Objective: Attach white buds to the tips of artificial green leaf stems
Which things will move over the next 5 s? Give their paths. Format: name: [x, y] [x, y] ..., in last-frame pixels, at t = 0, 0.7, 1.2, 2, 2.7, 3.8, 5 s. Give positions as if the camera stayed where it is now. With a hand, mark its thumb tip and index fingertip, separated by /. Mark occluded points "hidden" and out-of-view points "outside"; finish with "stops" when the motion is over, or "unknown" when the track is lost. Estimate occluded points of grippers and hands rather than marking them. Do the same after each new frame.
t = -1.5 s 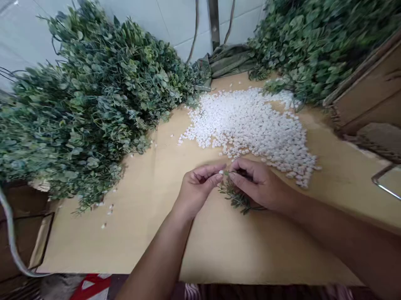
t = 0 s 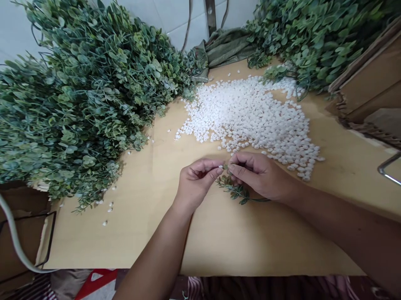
green leaf sprig: [236, 188] [235, 187] [235, 187] [259, 193] [252, 179] [298, 212] [267, 199]
small white bud: [221, 167] hidden hidden [308, 195] hidden hidden hidden
left hand: [228, 170]/[224, 166] [229, 171]/[226, 167] [231, 169]/[227, 167] [230, 173]/[227, 173] [232, 180]/[232, 180] [258, 193]/[254, 190] [271, 197]/[255, 194]
right hand: [228, 168]/[232, 176] [227, 169]/[233, 177] [225, 168]/[230, 176] [282, 174]/[292, 199] [245, 177]/[241, 166] [280, 212]/[291, 190] [274, 200]/[273, 200]

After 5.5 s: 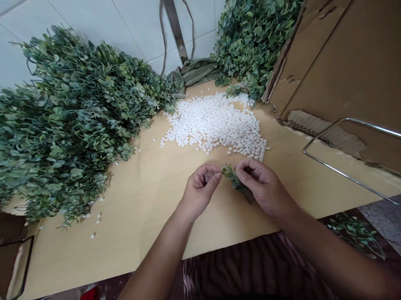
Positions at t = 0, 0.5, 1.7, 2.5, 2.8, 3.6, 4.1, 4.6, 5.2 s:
green leaf sprig: [238, 181] [229, 178] [226, 205] [225, 197] [225, 197] [226, 196] [226, 197] [226, 200] [239, 187]
small white bud: hidden hidden [217, 218] [210, 205] [210, 203] [210, 203] [211, 204] [210, 207] hidden
small white bud: hidden hidden [204, 173] [213, 173] [217, 173] hidden hidden hidden [239, 161]
left hand: [226, 174]/[221, 176] [223, 174]/[216, 178] [207, 176]/[211, 165] [219, 174]/[221, 168] [222, 176]/[220, 170] [225, 179]/[224, 174] [225, 179]/[221, 175] [227, 181]/[224, 177] [220, 188]/[221, 182]
right hand: [235, 170]/[238, 176] [233, 175]/[236, 175] [221, 184]/[218, 190] [225, 180]/[225, 189] [227, 179]/[226, 187] [230, 180]/[231, 189] [228, 181]/[226, 187] [227, 181]/[223, 188] [234, 171]/[236, 168]

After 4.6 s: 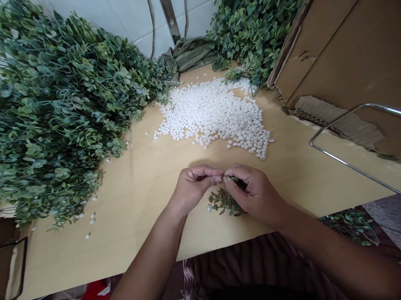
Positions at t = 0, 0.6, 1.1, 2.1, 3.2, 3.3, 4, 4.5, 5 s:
green leaf sprig: [226, 200] [240, 185] [231, 182] [255, 175] [243, 176] [249, 175] [248, 176] stops
small white bud: hidden [240, 157] [221, 169] [250, 156] [234, 169] [242, 164] [243, 166] stops
left hand: [227, 179]/[223, 175] [219, 187]/[220, 179] [218, 181]/[219, 180] [232, 163]/[230, 161] [232, 168]/[225, 162] [235, 172]/[230, 167] [235, 172]/[232, 167] [234, 173]/[236, 168] [234, 174]/[237, 173]
right hand: [227, 179]/[222, 186] [235, 168]/[237, 164] [228, 180]/[225, 182] [245, 166]/[249, 178] [238, 172]/[235, 177] [241, 170]/[238, 174] [242, 172]/[245, 181] [242, 174]/[244, 183] [240, 175]/[248, 185]

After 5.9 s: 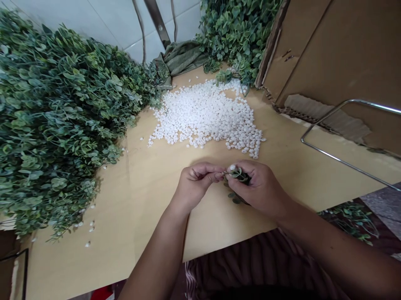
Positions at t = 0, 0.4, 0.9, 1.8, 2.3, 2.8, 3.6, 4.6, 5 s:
green leaf sprig: hidden hidden hidden hidden hidden [109, 151] [209, 182] [216, 185] [218, 185]
left hand: [226, 175]/[225, 173] [226, 175]/[226, 173] [225, 171]/[226, 169] [189, 158]/[192, 159] [115, 160]/[108, 153] [106, 160]/[110, 161] [211, 189]/[212, 187] [189, 148]/[188, 148] [211, 171]/[209, 167]

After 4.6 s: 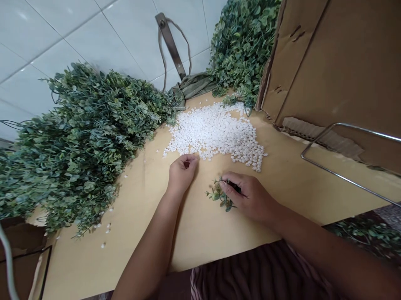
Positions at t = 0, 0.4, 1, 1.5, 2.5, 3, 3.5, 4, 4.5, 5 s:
green leaf sprig: [221, 193] [223, 193] [225, 191] [223, 191] [223, 190] [223, 192] [223, 192] [225, 192] [237, 184] [240, 180]
left hand: [198, 160]/[197, 160] [217, 180]/[215, 177] [220, 178]/[218, 176] [220, 178]/[218, 177] [221, 178]/[219, 176] [224, 180]/[221, 180] [223, 180]/[221, 179] [223, 178]/[222, 176] [226, 183]/[230, 179] [225, 197]/[230, 195]
right hand: [222, 183]/[230, 194] [224, 184]/[224, 190] [225, 181]/[223, 189] [226, 182]/[223, 189] [228, 182]/[227, 191] [228, 184]/[227, 191] [228, 184]/[226, 190] [226, 181]/[224, 185] [237, 166]/[234, 167] [247, 158]/[247, 161]

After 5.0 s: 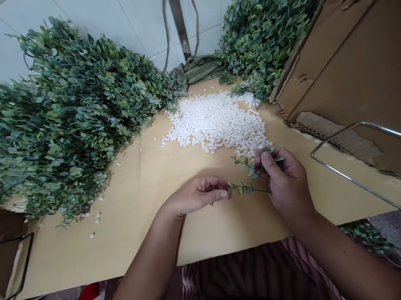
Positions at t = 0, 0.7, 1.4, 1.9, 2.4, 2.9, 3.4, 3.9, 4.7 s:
green leaf sprig: [249, 177] [237, 193] [231, 197] [237, 192] [239, 192] stops
small white bud: hidden [228, 191] [223, 208] [226, 201] hidden hidden hidden hidden hidden
left hand: [234, 194]/[236, 192] [226, 179]/[222, 173] [206, 154]/[204, 151] [205, 152]/[208, 151] [228, 170]/[228, 166] [235, 178]/[233, 174] [234, 174]/[232, 172] [233, 172]/[228, 170] [234, 174]/[234, 171]
right hand: [260, 153]/[259, 156] [231, 177]/[232, 178] [230, 182]/[230, 189] [237, 175]/[238, 183] [237, 177]/[235, 182] [240, 178]/[240, 184] stops

